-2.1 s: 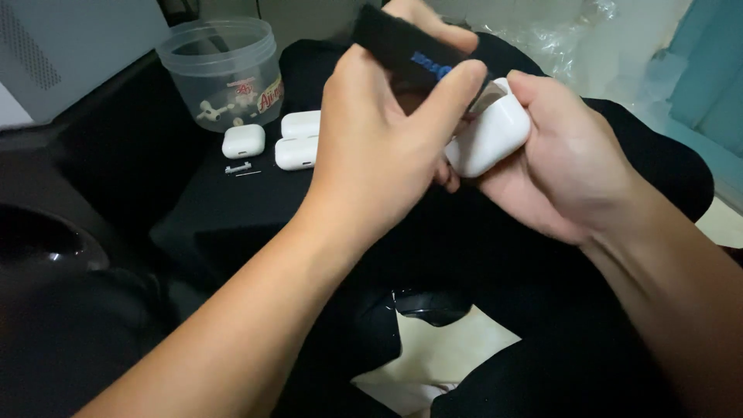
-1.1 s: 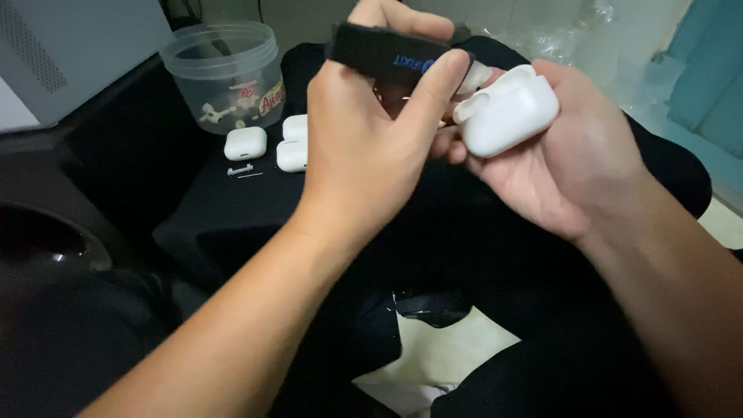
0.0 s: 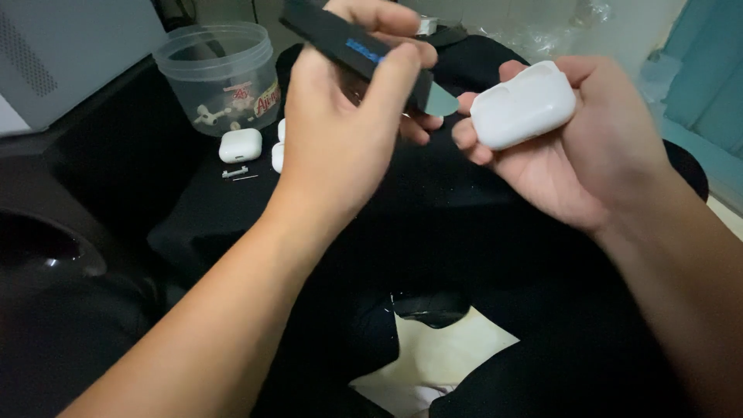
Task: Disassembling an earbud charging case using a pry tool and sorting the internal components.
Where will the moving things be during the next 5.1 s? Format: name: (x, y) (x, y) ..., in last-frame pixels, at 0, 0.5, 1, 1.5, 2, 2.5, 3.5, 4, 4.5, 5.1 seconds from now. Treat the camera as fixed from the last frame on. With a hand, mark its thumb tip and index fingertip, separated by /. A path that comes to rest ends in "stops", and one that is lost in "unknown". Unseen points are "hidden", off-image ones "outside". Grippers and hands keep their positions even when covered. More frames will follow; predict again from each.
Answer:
black iFixit pry tool: (366, 53) (376, 69) (395, 94) (394, 93) (392, 91) (388, 88) (409, 66) (412, 68) (411, 69) (398, 65)
white earbud charging case: (522, 107) (513, 124) (512, 124) (515, 123) (515, 121) (517, 118) (500, 136) (501, 136) stops
white inner lid liner: (509, 92) (510, 97) (514, 97) (517, 95) (516, 93) (516, 92) (494, 114) stops
left hand: (412, 57)/(412, 21) (439, 94)/(411, 74) (471, 115)/(433, 113) (474, 109)/(433, 109) (465, 106)/(432, 103) (457, 106)/(435, 99) (465, 93)/(467, 51) (469, 95)/(471, 57) (470, 96)/(470, 62) (461, 91)/(458, 51)
right hand: (542, 70)/(505, 67) (550, 65)/(496, 81) (545, 72)/(497, 72) (545, 69)/(492, 64) (535, 71)/(486, 56) (542, 66)/(497, 53) (515, 73)/(449, 65) (516, 73)/(454, 69) (515, 73)/(446, 72) (517, 66)/(456, 76)

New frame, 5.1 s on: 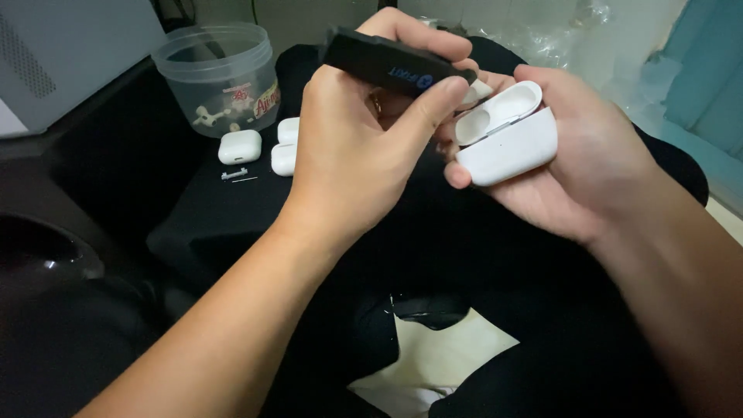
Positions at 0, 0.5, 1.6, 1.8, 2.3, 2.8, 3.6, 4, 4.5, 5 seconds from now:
black iFixit pry tool: (399, 66) (404, 66) (407, 57) (433, 61) (397, 77) (422, 67) (411, 87) (414, 69) (392, 60) (362, 71)
white earbud charging case: (506, 137) (509, 135) (505, 141) (502, 147) (498, 166) (507, 156) (493, 185) (503, 149) (516, 134) (514, 108)
white inner lid liner: (498, 113) (499, 112) (493, 118) (493, 121) (481, 143) (489, 134) (467, 168) (486, 128) (506, 110) (525, 78)
left hand: (462, 92)/(458, 53) (465, 96)/(466, 58) (468, 81)/(468, 45) (489, 91)/(487, 51) (435, 93)/(441, 59) (481, 99)/(483, 60) (440, 109)/(451, 80) (465, 94)/(465, 57) (432, 84)/(432, 37) (397, 90)/(410, 85)
right hand: (517, 68)/(457, 77) (519, 71)/(452, 73) (508, 72)/(447, 77) (492, 74)/(435, 90) (488, 98)/(426, 126) (494, 92)/(451, 101) (470, 125)/(435, 155) (500, 80)/(451, 96) (529, 65)/(466, 100) (567, 64)/(535, 21)

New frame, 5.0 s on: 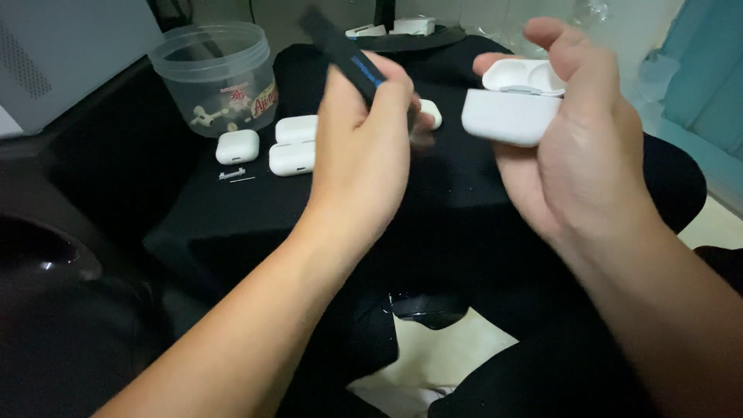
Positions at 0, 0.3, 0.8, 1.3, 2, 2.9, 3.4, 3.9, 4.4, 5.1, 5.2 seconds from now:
black iFixit pry tool: (360, 70) (398, 92) (408, 73) (362, 60) (400, 66) (395, 64) (393, 63) stops
white earbud charging case: (513, 107) (484, 111) (465, 149) (458, 119) (470, 99) (472, 97) (472, 96) (471, 98) (468, 103) (473, 90) (472, 93)
white inner lid liner: (524, 77) (497, 90) (489, 156) (471, 134) (473, 118) (474, 115) (475, 114) (475, 116) (472, 121) (478, 109) (478, 111)
left hand: (396, 89)/(409, 84) (458, 101)/(429, 123) (453, 143)/(416, 118) (346, 5)/(383, 9) (451, 85)/(446, 55) (448, 86)/(440, 59) (448, 86)/(440, 54) (447, 83)/(438, 55) (449, 80)/(436, 55) (444, 76)/(435, 45) (448, 78)/(438, 50)
right hand: (565, 62)/(534, 19) (518, 86)/(507, 33) (488, 97)/(448, 169) (490, 103)/(419, 117) (491, 82)/(437, 86) (492, 82)/(439, 80) (490, 84)/(440, 84) (490, 86)/(438, 87) (485, 89)/(432, 101) (497, 80)/(445, 86) (494, 81)/(443, 90)

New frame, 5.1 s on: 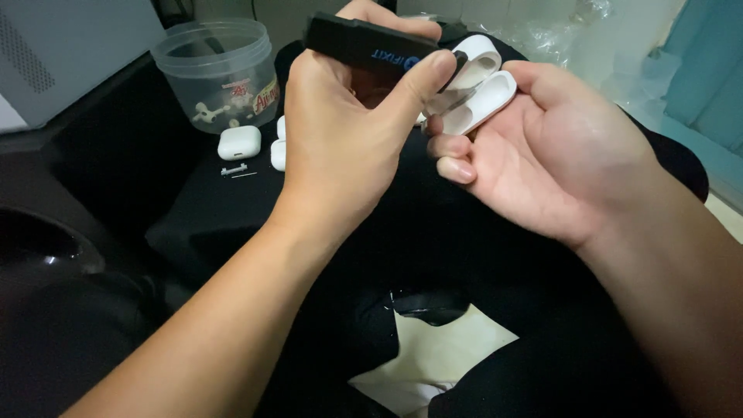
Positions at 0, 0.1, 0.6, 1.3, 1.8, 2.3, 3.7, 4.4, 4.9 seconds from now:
black iFixit pry tool: (389, 52) (391, 53) (403, 51) (391, 66) (409, 51) (399, 59) (419, 94) stops
white earbud charging case: (474, 85) (473, 87) (471, 100) (450, 142) (457, 135) (452, 158) (464, 124) (466, 121) (469, 119)
white inner lid liner: (479, 103) (479, 106) (476, 116) (466, 151) (469, 142) (467, 163) (483, 132) (487, 131) (489, 129)
left hand: (444, 70)/(435, 38) (448, 71)/(438, 43) (454, 82)/(446, 48) (419, 85)/(422, 60) (451, 87)/(443, 49) (445, 99)/(440, 69) (464, 119)/(445, 127) (469, 121)/(450, 121) (474, 119)/(450, 123)
right hand: (499, 74)/(445, 80) (496, 75)/(443, 85) (489, 87)/(439, 101) (480, 113)/(418, 147) (480, 110)/(424, 132) (479, 127)/(422, 147) (494, 94)/(448, 141) (495, 90)/(438, 134) (497, 88)/(439, 136)

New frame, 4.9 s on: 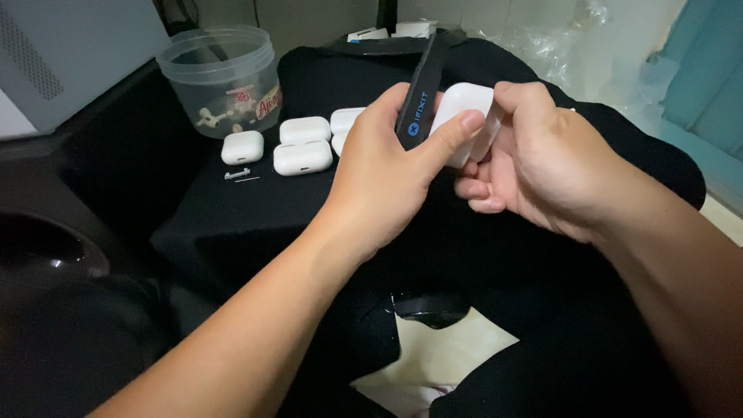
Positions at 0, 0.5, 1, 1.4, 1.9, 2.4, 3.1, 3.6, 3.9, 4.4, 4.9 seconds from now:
black iFixit pry tool: (421, 95) (423, 94) (425, 98) (421, 98) (401, 79) (412, 87) (335, 43) (394, 53) (401, 59) (417, 64) (458, 89)
white earbud charging case: (468, 122) (468, 122) (470, 125) (468, 123) (452, 118) (465, 124) (476, 94) (475, 104) (475, 107) (469, 117) (497, 102)
white inner lid liner: (488, 131) (488, 132) (490, 134) (488, 132) (467, 126) (485, 129) (486, 104) (474, 114) (474, 117) (468, 126) hidden
left hand: (473, 122)/(449, 126) (472, 121)/(449, 126) (474, 125)/(451, 123) (470, 116)/(449, 121) (423, 88)/(446, 104) (439, 100)/(448, 101) (345, 25)/(391, 23) (431, 69)/(426, 32) (441, 80)/(433, 41) (453, 87)/(442, 44) (493, 112)/(487, 75)
right hand: (496, 92)/(438, 138) (498, 97)/(442, 140) (498, 98)/(454, 144) (501, 93)/(454, 140) (524, 59)/(435, 133) (496, 89)/(436, 137) (510, 71)/(438, 92) (493, 80)/(429, 89) (490, 87)/(431, 97) (487, 100)/(440, 114) (478, 106)/(426, 105)

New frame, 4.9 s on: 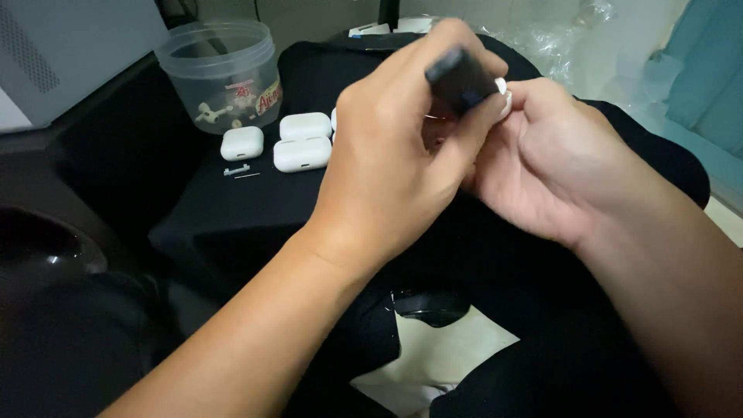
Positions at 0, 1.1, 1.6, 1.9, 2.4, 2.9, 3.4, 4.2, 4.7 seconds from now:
black iFixit pry tool: (462, 84) (404, 70) (464, 149) (455, 134) (501, 96) (498, 65) (427, 71) (427, 62) (385, 43)
white earbud charging case: (502, 99) (477, 119) (603, 70) (645, 66) (668, 63) (653, 66) (486, 113) (501, 121) (494, 128)
white inner lid liner: hidden (437, 105) (452, 149) (458, 166) (499, 127) (500, 118) hidden hidden hidden
left hand: (498, 108)/(492, 69) (432, 82)/(415, 78) (446, 167)/(458, 137) (475, 167)/(433, 149) (483, 128)/(483, 123) (486, 88)/(490, 85) (481, 102)/(475, 90) (482, 107)/(433, 87) (376, 10)/(400, 19)
right hand: (482, 103)/(429, 101) (504, 95)/(436, 110) (649, 51)/(573, 58) (699, 48)/(610, 50) (719, 51)/(625, 52) (703, 51)/(604, 38) (534, 61)/(465, 121) (513, 90)/(468, 89) (525, 74)/(449, 90)

